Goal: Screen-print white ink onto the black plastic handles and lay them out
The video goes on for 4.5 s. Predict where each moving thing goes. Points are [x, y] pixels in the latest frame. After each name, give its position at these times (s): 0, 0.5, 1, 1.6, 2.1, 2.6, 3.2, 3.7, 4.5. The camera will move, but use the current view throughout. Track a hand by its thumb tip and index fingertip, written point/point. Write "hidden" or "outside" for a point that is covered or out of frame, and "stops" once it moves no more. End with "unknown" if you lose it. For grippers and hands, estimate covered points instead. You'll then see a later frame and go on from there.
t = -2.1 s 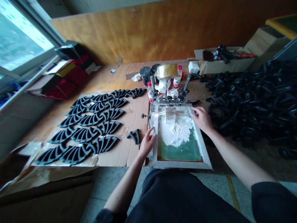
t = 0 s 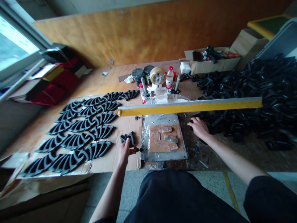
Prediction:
aluminium screen-printing frame: [181, 105] [181, 105] [174, 132] [170, 134] [170, 134] [180, 110] [182, 105] [182, 105] [173, 135]
small clear squeegee: [161, 95] [161, 95] [161, 95] [167, 144] [167, 136] [161, 95] stops
black plastic handle: [194, 121] [168, 133] hidden hidden hidden [165, 135] [123, 144] [121, 148] [119, 150]
right hand: [191, 127]/[186, 128] [172, 133]/[166, 130] unknown

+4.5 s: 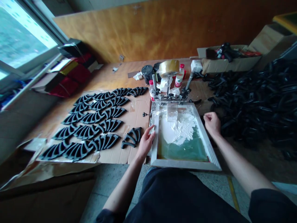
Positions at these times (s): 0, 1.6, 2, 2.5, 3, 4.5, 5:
aluminium screen-printing frame: [181, 134] [197, 113] [189, 101] [189, 101] [189, 101] [189, 101] [192, 101]
black plastic handle: [140, 133] [140, 133] [140, 133] [137, 130] [136, 128] [142, 99] [142, 99]
black plastic handle: [135, 134] [135, 134] [135, 134] [135, 134] [132, 132] [138, 99] [138, 99]
black plastic handle: [131, 138] [131, 138] [131, 138] [131, 138] [128, 137] [134, 100] [135, 100]
black plastic handle: [128, 144] [128, 144] [128, 144] [128, 144] [124, 142] [130, 102] [131, 101]
black plastic handle: hidden [174, 133] [161, 136] [123, 153] [121, 147] [126, 104] [127, 102]
left hand: [155, 131]/[155, 127] [145, 106]/[154, 106] [163, 137]/[170, 140] [127, 150]/[132, 154] [125, 144]/[129, 150] [142, 103]/[139, 103] unknown

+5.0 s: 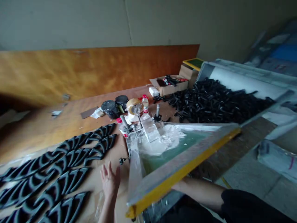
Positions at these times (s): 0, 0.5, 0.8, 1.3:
aluminium screen-printing frame: [175, 138] [191, 153] [191, 153] [188, 179]
black plastic handle: hidden [192, 148] [164, 170] hidden

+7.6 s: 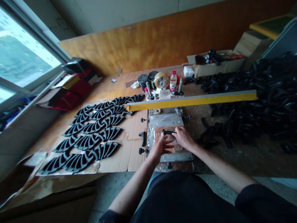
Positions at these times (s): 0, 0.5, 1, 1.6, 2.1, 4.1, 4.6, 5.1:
aluminium screen-printing frame: [183, 101] [183, 101] [183, 101] hidden hidden [185, 99] [185, 99] [179, 135]
small clear squeegee: [165, 95] [165, 95] [165, 95] [165, 95] [167, 118] [166, 93] stops
black plastic handle: [169, 133] [150, 137] [136, 140] stops
black plastic handle: hidden hidden [168, 135] hidden hidden [131, 144] stops
black plastic handle: hidden hidden hidden hidden hidden [204, 138] [169, 136] hidden
right hand: [171, 137]/[173, 137] [208, 123]/[202, 123] [171, 136]/[166, 136] [169, 141]/[167, 135] [169, 121]/[168, 114] [204, 134]/[198, 134] [168, 138]/[164, 134] [195, 113]/[192, 113]

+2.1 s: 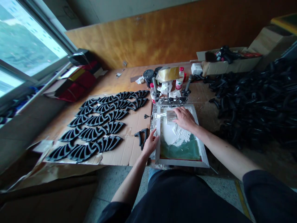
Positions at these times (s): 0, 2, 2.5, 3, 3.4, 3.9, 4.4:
aluminium screen-printing frame: hidden [192, 98] [192, 98] [183, 134] [179, 134] [179, 135] [185, 130]
small clear squeegee: [172, 116] [172, 90] [172, 90] [172, 90] [172, 124] [172, 140] [173, 107]
black plastic handle: hidden [210, 140] [174, 135] hidden hidden hidden hidden
right hand: [173, 119]/[173, 112] [208, 136]/[203, 135] [171, 137]/[168, 132] [202, 114]/[198, 112] [173, 126]/[173, 125] [179, 138]/[172, 138] [195, 100]/[194, 97]

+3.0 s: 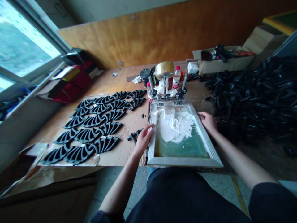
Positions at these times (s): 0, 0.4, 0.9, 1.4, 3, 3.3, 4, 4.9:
aluminium screen-printing frame: [180, 133] [177, 132] [177, 133] [183, 128] [195, 95] [181, 130] [178, 132] [196, 100]
small clear squeegee: [169, 111] [169, 122] [169, 138] [170, 106] [170, 106] [170, 106] [173, 140] [165, 90]
left hand: [152, 128]/[154, 125] [156, 134]/[154, 129] [156, 134]/[155, 130] [148, 120]/[153, 121] [138, 103]/[148, 105] [148, 125]/[153, 124] [156, 135]/[155, 131] [141, 106]/[149, 104]
right hand: [198, 111]/[195, 110] [171, 125]/[170, 124] [176, 136]/[170, 136] [191, 98]/[190, 95] [166, 141]/[162, 134] [194, 121]/[192, 119] [177, 136]/[174, 140] unknown

